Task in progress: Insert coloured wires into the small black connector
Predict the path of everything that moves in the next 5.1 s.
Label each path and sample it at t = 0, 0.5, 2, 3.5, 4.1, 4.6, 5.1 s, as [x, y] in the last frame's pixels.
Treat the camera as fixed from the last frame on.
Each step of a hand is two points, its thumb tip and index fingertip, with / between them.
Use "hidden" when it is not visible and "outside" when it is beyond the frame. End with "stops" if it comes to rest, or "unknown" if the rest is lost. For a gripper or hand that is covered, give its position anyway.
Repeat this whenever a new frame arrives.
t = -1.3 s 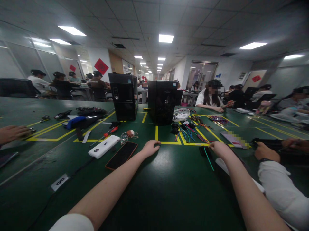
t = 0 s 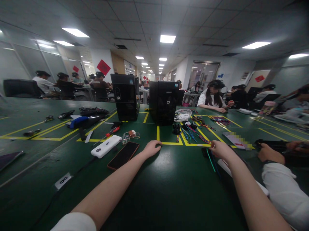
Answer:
small black connector: [205, 153] [205, 153] [194, 149] [160, 142] stops
bunch of coloured wires: [212, 159] [212, 159] [202, 158] [165, 148] hidden hidden hidden
left hand: [161, 147]/[163, 144] [161, 147]/[163, 145] [161, 146]/[163, 145] [160, 146]/[160, 141] stops
right hand: [211, 148]/[211, 149] [212, 151]/[210, 151] [198, 147]/[197, 149] [165, 144]/[163, 141] [165, 146]/[163, 141] stops

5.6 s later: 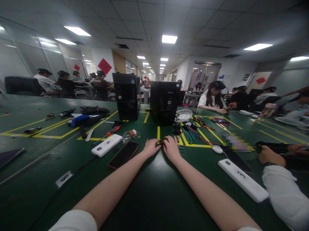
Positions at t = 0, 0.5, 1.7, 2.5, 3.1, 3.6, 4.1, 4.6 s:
right hand: [164, 145]/[162, 142] [163, 143]/[162, 142] [162, 148]/[163, 147] [167, 141]/[165, 141] stops

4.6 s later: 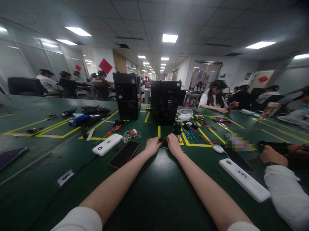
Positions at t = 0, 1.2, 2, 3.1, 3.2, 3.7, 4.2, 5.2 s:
small black connector: [162, 141] [162, 143] [163, 142] [165, 143] [165, 143] [166, 144] [184, 147] [213, 146]
bunch of coloured wires: [166, 147] [175, 149] [176, 149] [169, 152] [169, 152] [168, 147] [189, 149] [216, 146]
left hand: [161, 143]/[161, 139] [164, 147]/[164, 142] [163, 145]/[162, 139] [162, 144]/[162, 139] [162, 144]/[162, 139] [162, 145]/[163, 140] [164, 148]/[166, 141] [164, 148]/[166, 143]
right hand: [168, 139]/[166, 140] [166, 142]/[165, 142] [168, 139]/[166, 139] [173, 154]/[171, 153] [173, 153]/[171, 153] [166, 147]/[167, 143] [184, 149]/[188, 149] [213, 146]/[218, 150]

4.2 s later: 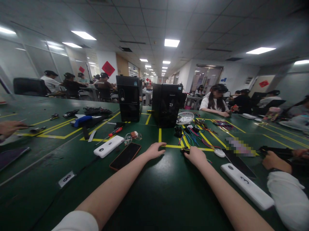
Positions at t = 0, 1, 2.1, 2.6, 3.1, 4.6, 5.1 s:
small black connector: [185, 151] [214, 151] [210, 156] stops
bunch of coloured wires: [190, 153] [217, 150] [216, 152] [214, 151] [214, 153] [217, 157] [217, 158]
right hand: [185, 153]/[189, 153] [214, 150]/[219, 155] [214, 150]/[213, 151] [212, 150]/[211, 151] [213, 152]/[211, 152] [215, 151]/[213, 152] [220, 155]/[217, 154]

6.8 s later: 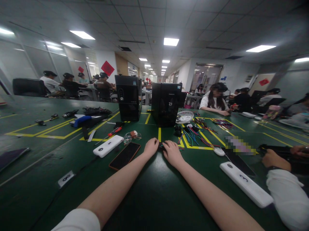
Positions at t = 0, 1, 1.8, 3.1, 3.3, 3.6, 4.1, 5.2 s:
bunch of coloured wires: [165, 150] [165, 151] hidden hidden [171, 143] [171, 144] [167, 150] [165, 150]
left hand: [159, 140]/[159, 144] [158, 139]/[159, 139] [163, 147]/[162, 142] stops
right hand: [165, 151]/[162, 144] [169, 150]/[163, 143] [165, 145]/[163, 144] [166, 144]/[164, 144] [162, 150]/[160, 150] [163, 150]/[163, 150] [168, 144]/[166, 144] [166, 146]/[165, 147]

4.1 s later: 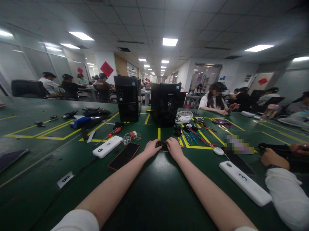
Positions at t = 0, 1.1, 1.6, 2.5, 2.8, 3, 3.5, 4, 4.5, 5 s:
small black connector: [161, 144] [161, 145] [162, 145] [161, 143] [161, 143] [162, 143] [164, 145] [163, 145] [170, 149] [204, 151]
bunch of coloured wires: [167, 150] [164, 150] [165, 151] [164, 150] [163, 151] [164, 152] [167, 156] [168, 147] [174, 149] [209, 150]
right hand: [167, 143]/[165, 144] [166, 146]/[164, 147] [166, 145]/[164, 143] [166, 144]/[164, 144] [163, 152]/[160, 150] [166, 154]/[162, 151] [172, 159]/[170, 158] [171, 149]/[170, 147] [172, 149]/[176, 150] [205, 151]/[209, 153]

